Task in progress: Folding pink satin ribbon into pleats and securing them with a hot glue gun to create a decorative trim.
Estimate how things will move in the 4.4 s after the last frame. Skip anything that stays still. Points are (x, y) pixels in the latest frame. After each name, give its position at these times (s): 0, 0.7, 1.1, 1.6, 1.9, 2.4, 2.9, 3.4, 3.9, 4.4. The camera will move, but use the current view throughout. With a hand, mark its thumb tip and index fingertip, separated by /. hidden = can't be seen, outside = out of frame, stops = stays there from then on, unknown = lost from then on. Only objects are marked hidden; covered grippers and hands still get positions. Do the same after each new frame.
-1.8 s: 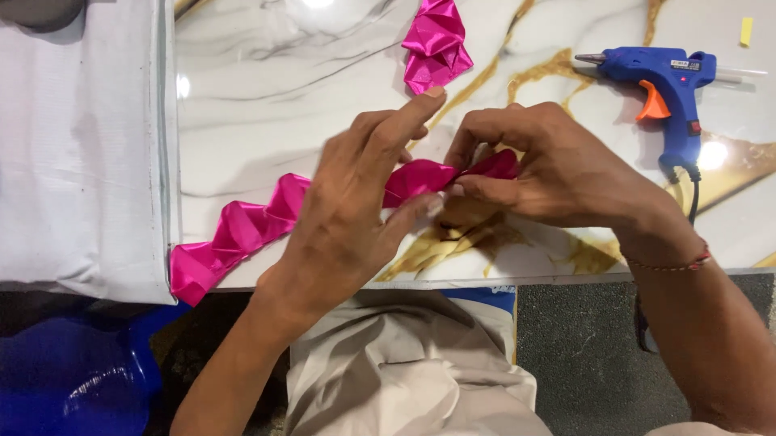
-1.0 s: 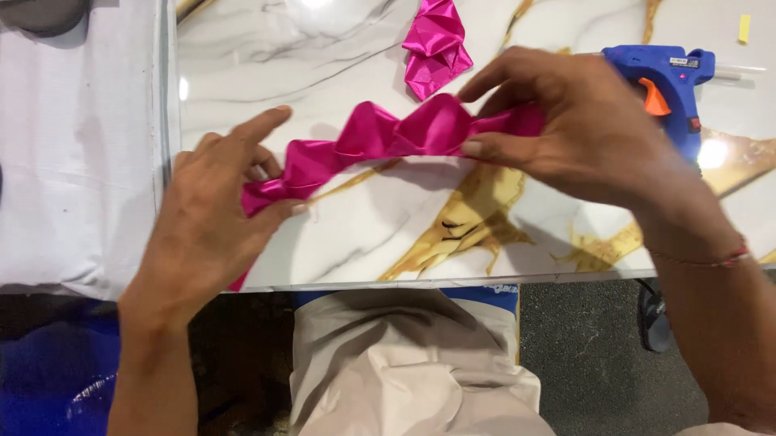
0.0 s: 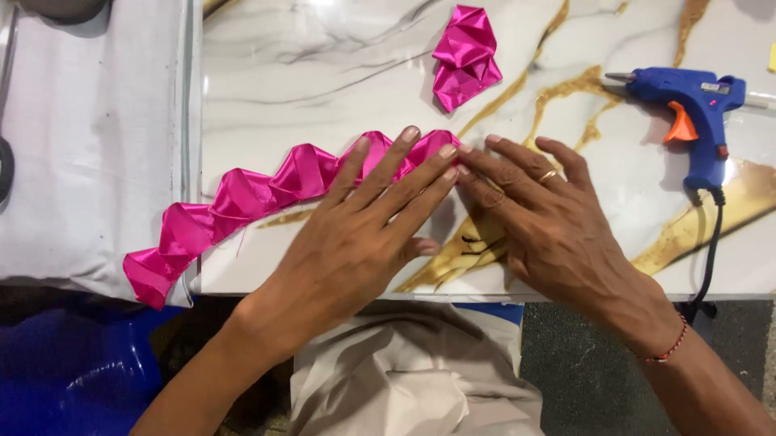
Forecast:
long pink pleated ribbon trim: (273, 191) (270, 210) stops
blue hot glue gun: (700, 105) (700, 105) (700, 105) (700, 105) (700, 105) (700, 105) (752, 105) (587, 145) (578, 190) (565, 186)
left hand: (437, 244)/(456, 169) (455, 238)/(464, 167) (441, 223)/(458, 170) (440, 219)/(457, 176) (437, 222)/(456, 186) (443, 224)/(451, 188) (436, 223)/(453, 185) (434, 227)/(455, 179) (431, 231)/(447, 184) (432, 225)/(449, 182)
right hand: (483, 230)/(456, 169) (485, 219)/(463, 181) (488, 234)/(465, 182) (494, 222)/(460, 178) (525, 209)/(522, 168) (710, 119)/(744, 120) outside/(752, 112) (587, 164)/(583, 134) (580, 210)/(602, 177) (569, 208)/(590, 176)

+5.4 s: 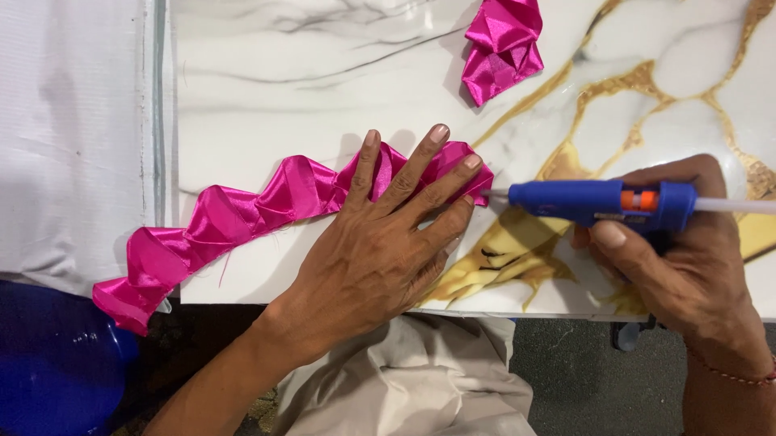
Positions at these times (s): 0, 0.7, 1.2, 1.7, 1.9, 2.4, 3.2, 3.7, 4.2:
blue hot glue gun: (615, 207) (611, 210) (616, 209) (626, 189) (616, 190) (624, 178) (621, 185) stops
right hand: (604, 230)/(632, 190) (603, 232)/(637, 190) (606, 232)/(635, 193) (612, 209)/(646, 174) (605, 213)/(642, 178) (609, 197)/(649, 162) (604, 210)/(637, 173) stops

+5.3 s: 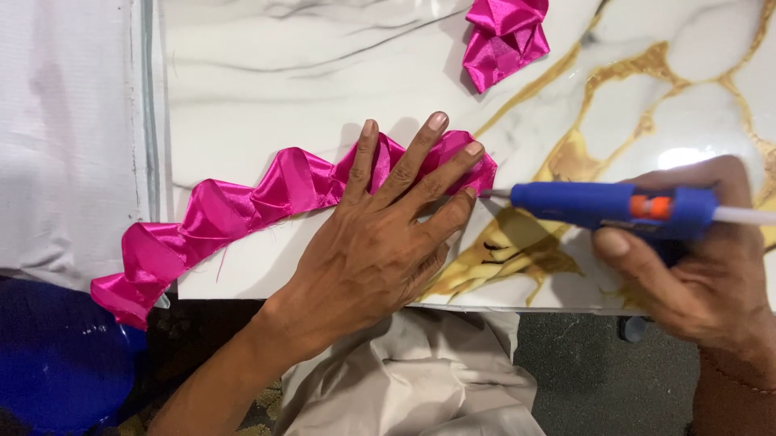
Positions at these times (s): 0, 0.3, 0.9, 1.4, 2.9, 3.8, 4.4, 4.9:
blue hot glue gun: (624, 211) (623, 211) (623, 203) (643, 190) (619, 191) (623, 185) (639, 174) (639, 197)
left hand: (454, 231)/(480, 187) (454, 232)/(480, 185) (452, 231)/(479, 186) (455, 237)/(475, 196) (457, 233)/(472, 201) (458, 235)/(476, 196) (455, 230)/(472, 201) (454, 232)/(475, 193)
right hand: (608, 236)/(646, 184) (610, 238)/(647, 188) (609, 229)/(650, 179) (636, 214)/(661, 161) (606, 213)/(640, 168) (610, 211)/(656, 155) (616, 198)/(665, 153) (618, 221)/(657, 172)

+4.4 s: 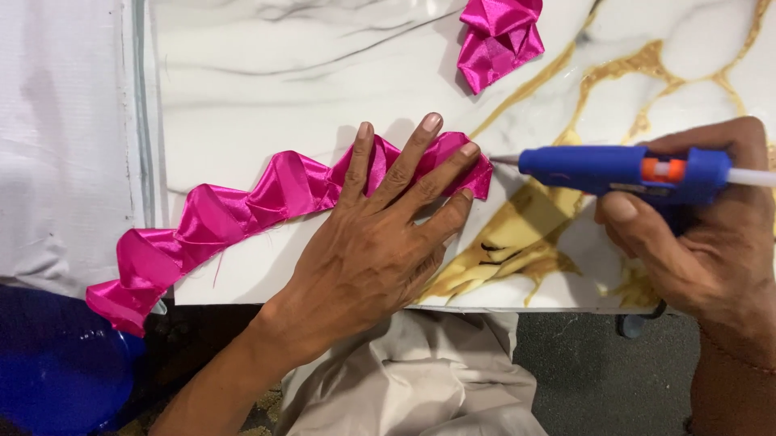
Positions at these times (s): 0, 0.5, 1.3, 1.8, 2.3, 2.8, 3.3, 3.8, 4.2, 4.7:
blue hot glue gun: (634, 174) (635, 196) (611, 196) (627, 193) (636, 168) (711, 127) (763, 87) (741, 81) stops
folded pink ribbon petal: (501, 15) (501, 15) (501, 15) (501, 15) (501, 15) (501, 15) (501, 15) (501, 15) (492, 1) (632, 110)
left hand: (452, 231)/(469, 202) (451, 234)/(472, 194) (453, 231)/(468, 201) (451, 232)/(471, 195) (451, 239)/(472, 198) (452, 232)/(485, 195) (455, 236)/(493, 205) (455, 236)/(497, 204) (448, 233)/(497, 195) (447, 235)/(478, 199)
right hand: (613, 197)/(661, 151) (614, 220)/(652, 171) (597, 220)/(632, 170) (615, 217)/(654, 170) (609, 191)/(655, 148) (695, 141)/(732, 119) (759, 83)/outside (771, 18)/(775, 29) outside/(528, 6) (648, 104)/(645, 69)

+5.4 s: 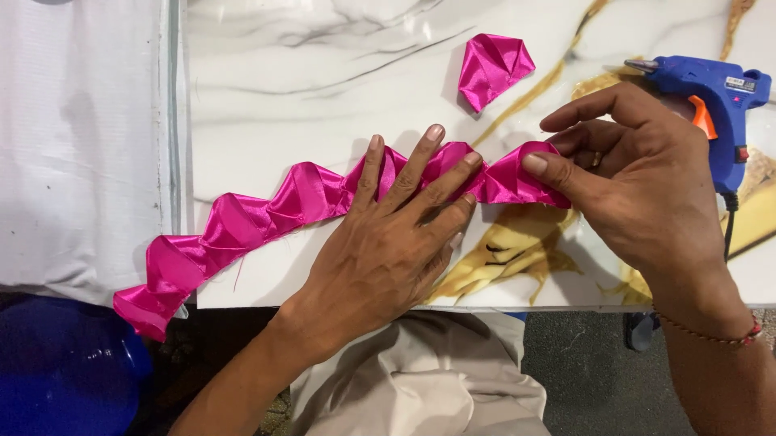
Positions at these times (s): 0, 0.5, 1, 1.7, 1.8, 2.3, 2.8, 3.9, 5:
left hand: (457, 238)/(474, 201) (460, 234)/(477, 196) (459, 234)/(479, 196) (458, 241)/(488, 197) (457, 241)/(490, 197) (456, 242)/(487, 193) (460, 240)/(484, 189) (469, 236)/(482, 187) (471, 244)/(497, 184)
right hand: (521, 165)/(547, 131) (522, 161)/(568, 133) (516, 163)/(561, 138) (514, 161)/(558, 141) (517, 159)/(559, 141) (517, 160)/(558, 145) (551, 158)/(566, 147) (505, 207)/(489, 169) (513, 199)/(500, 171)

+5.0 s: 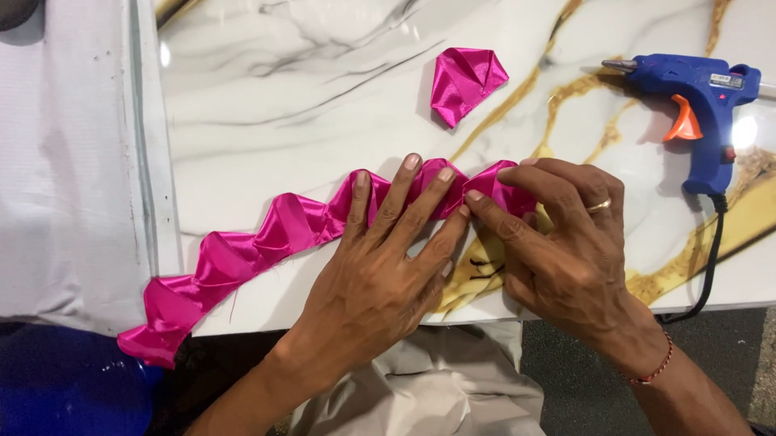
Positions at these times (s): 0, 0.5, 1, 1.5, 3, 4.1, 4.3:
long pink pleated ribbon trim: (259, 246) (259, 246) (259, 246) (259, 246) (259, 246) (259, 246) (289, 232)
left hand: (449, 264)/(469, 204) (453, 257)/(453, 197) (448, 253)/(445, 196) (448, 259)/(452, 189) (451, 257)/(451, 188) (425, 236)/(415, 160) (436, 237)/(447, 152)
right hand: (488, 217)/(471, 191) (497, 201)/(477, 187) unknown

